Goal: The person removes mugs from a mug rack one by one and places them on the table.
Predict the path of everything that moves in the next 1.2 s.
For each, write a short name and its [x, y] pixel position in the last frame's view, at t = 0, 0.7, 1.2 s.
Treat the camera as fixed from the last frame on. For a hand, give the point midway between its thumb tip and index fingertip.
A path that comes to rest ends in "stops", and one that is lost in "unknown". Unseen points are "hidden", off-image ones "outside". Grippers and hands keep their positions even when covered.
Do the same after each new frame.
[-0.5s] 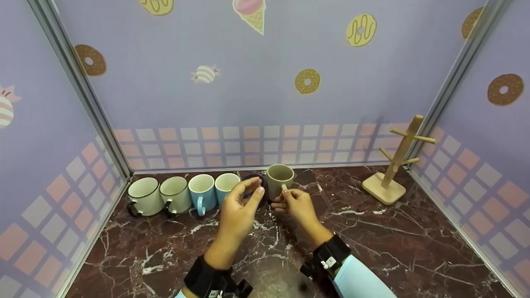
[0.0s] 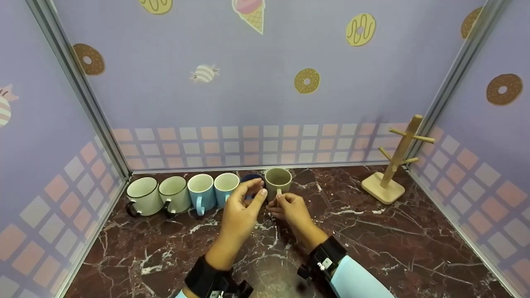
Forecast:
right hand: [272, 195] [268, 197] [285, 191]

